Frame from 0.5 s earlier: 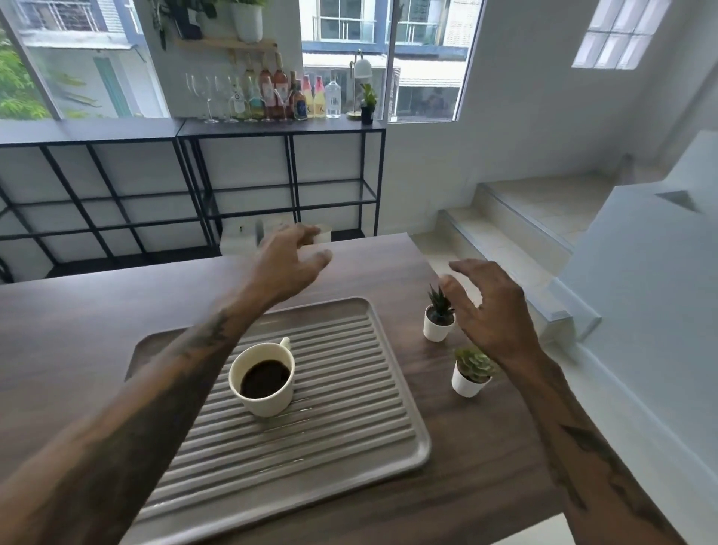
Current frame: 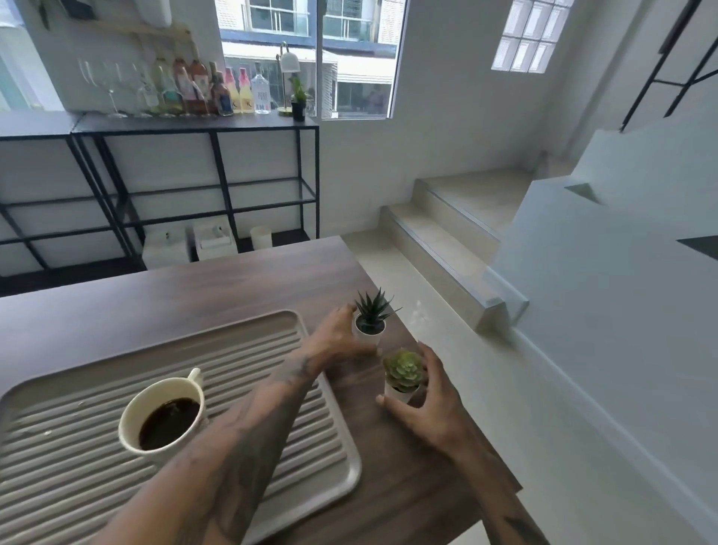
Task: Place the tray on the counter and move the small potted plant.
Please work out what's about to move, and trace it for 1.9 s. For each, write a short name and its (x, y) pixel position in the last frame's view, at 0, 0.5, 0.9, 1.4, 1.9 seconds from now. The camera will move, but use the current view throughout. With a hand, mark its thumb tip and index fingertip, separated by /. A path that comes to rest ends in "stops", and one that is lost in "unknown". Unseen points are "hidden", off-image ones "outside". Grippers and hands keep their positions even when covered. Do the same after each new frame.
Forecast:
spiky dark green succulent in white pot: (370, 319) (341, 308) (192, 313) outside outside
light green rosette succulent in white pot: (404, 375) (383, 349) (293, 304) (81, 299) outside
left hand: (377, 349)/(360, 314) (355, 331)/(339, 306) (241, 318)/(221, 296) outside outside
right hand: (377, 400)/(415, 343) (363, 367)/(388, 331) (282, 319)/(309, 281) (62, 325)/(104, 274) outside

